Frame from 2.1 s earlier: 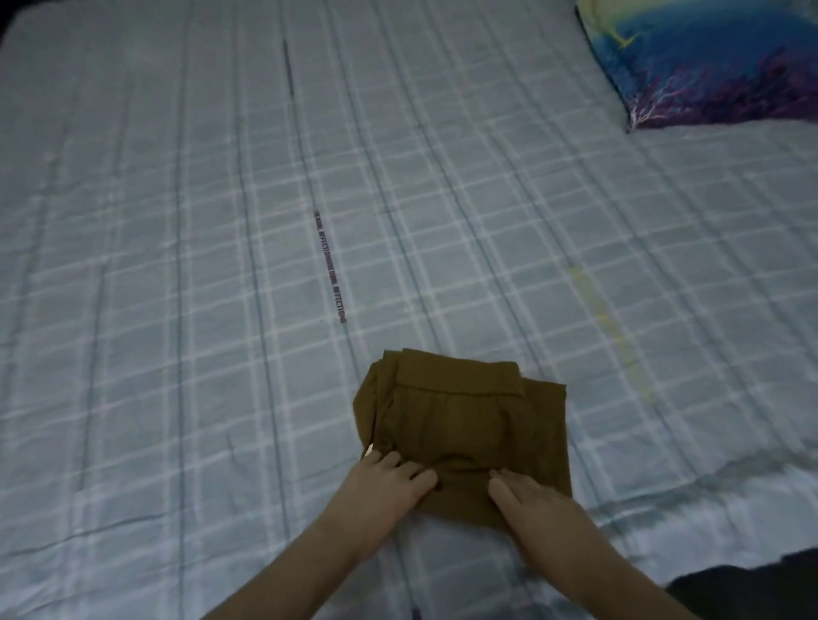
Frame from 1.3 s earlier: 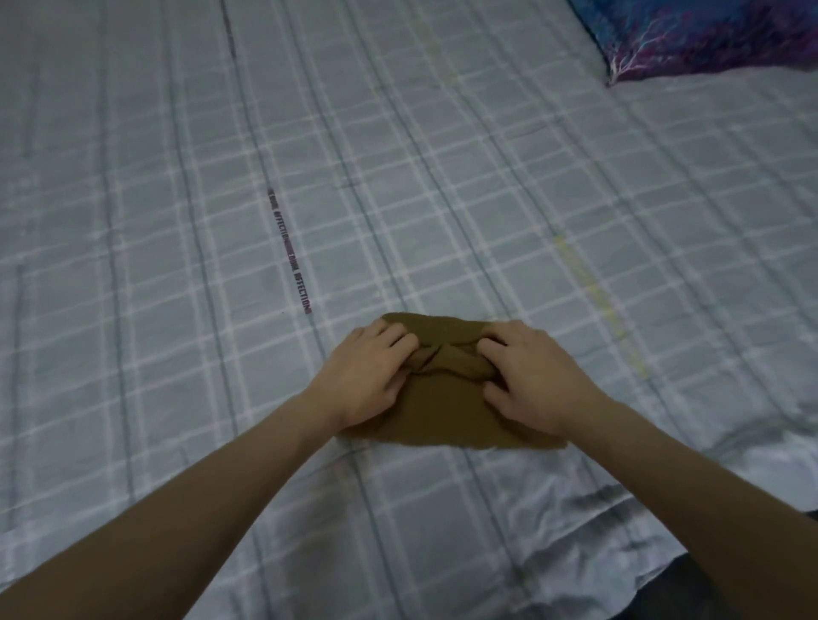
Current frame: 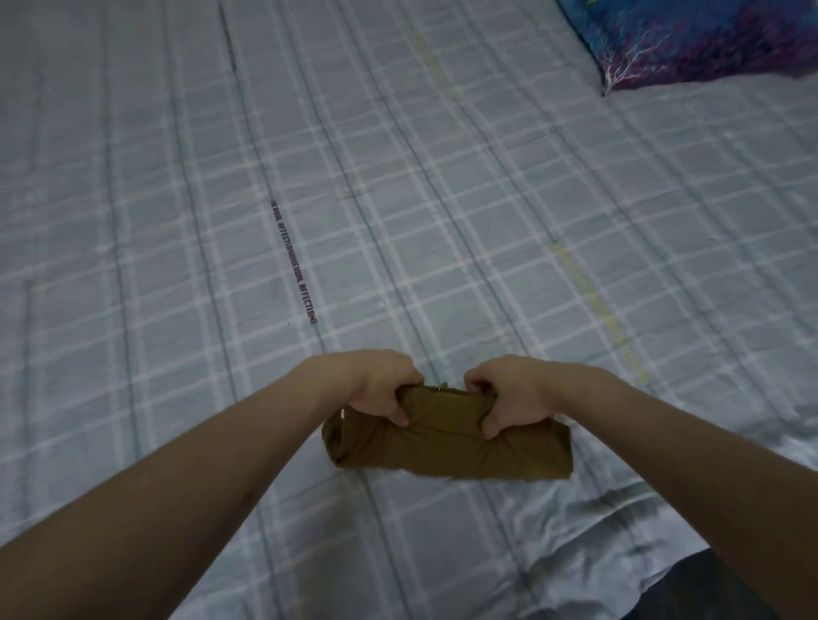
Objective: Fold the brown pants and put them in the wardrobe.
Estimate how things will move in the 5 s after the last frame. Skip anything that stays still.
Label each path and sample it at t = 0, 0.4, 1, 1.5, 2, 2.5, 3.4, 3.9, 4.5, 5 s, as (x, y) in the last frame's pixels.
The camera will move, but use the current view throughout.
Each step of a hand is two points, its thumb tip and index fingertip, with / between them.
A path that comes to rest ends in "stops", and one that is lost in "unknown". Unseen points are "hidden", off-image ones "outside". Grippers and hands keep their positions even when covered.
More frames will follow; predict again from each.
brown pants: (447, 435) (405, 332) hidden hidden hidden hidden hidden hidden hidden hidden
left hand: (409, 425)/(416, 398) (335, 318)/(338, 304) unknown
right hand: (482, 436)/(481, 406) (453, 359)/(447, 306) unknown

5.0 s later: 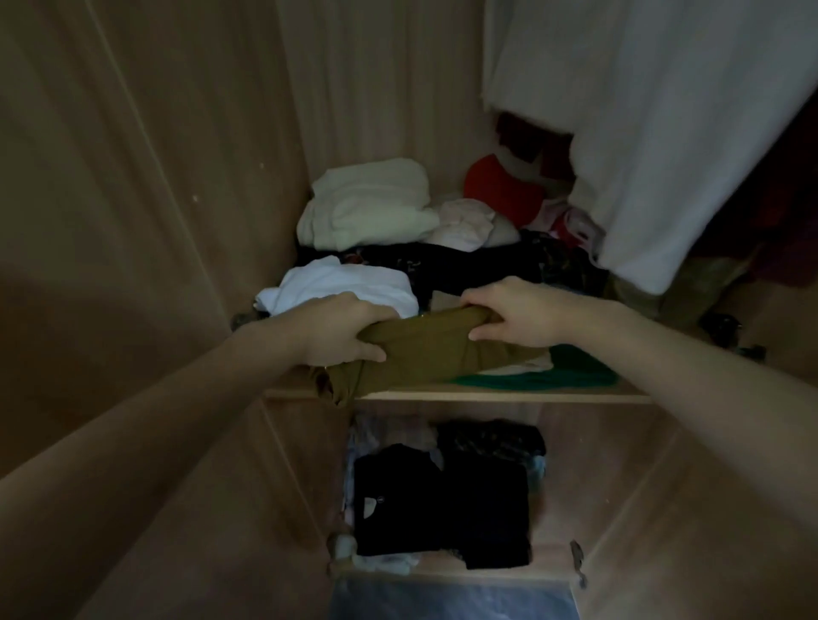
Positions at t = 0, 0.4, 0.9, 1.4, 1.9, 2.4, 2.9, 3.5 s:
brown pants: (424, 349) (448, 254) (477, 269) (482, 286) (486, 288) (477, 301) (488, 296) (488, 296)
left hand: (393, 354)/(404, 326) (420, 257)/(435, 233) (447, 268)/(457, 252) (447, 327)/(461, 296) (480, 272)/(480, 269) (473, 297)/(463, 279) (484, 323)/(477, 292) (481, 321)/(475, 289)
right hand: (464, 335)/(460, 325) (482, 244)/(477, 229) (508, 264)/(508, 250) (500, 314)/(507, 294) (498, 265)/(502, 250) (486, 289)/(509, 272) (484, 320)/(503, 285) (481, 322)/(501, 283)

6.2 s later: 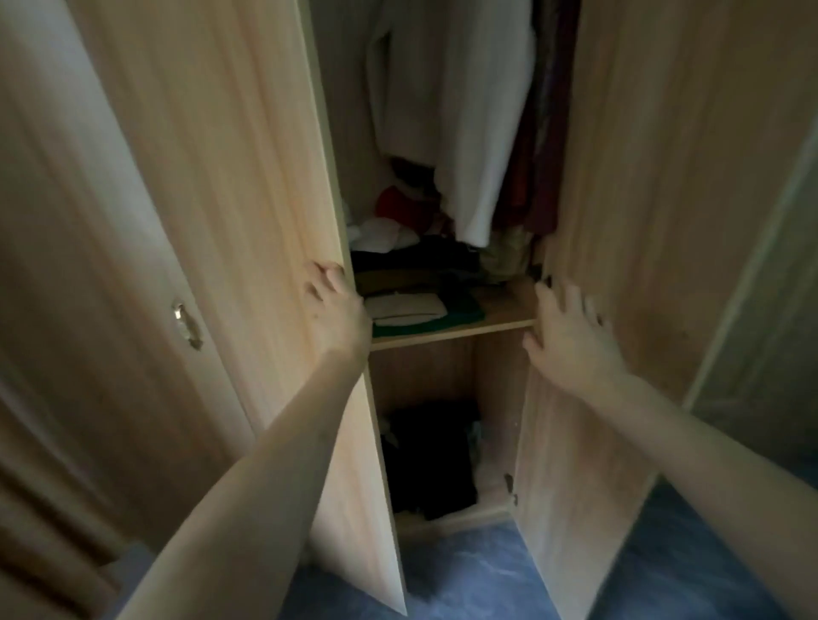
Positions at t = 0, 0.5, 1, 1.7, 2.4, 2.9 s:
wooden wardrobe door: (256, 268) (262, 243) (268, 220) (282, 204) (275, 216) (271, 216)
wooden wardrobe door: (658, 268) (653, 248) (649, 229) (502, 168) (465, 187) (474, 194)

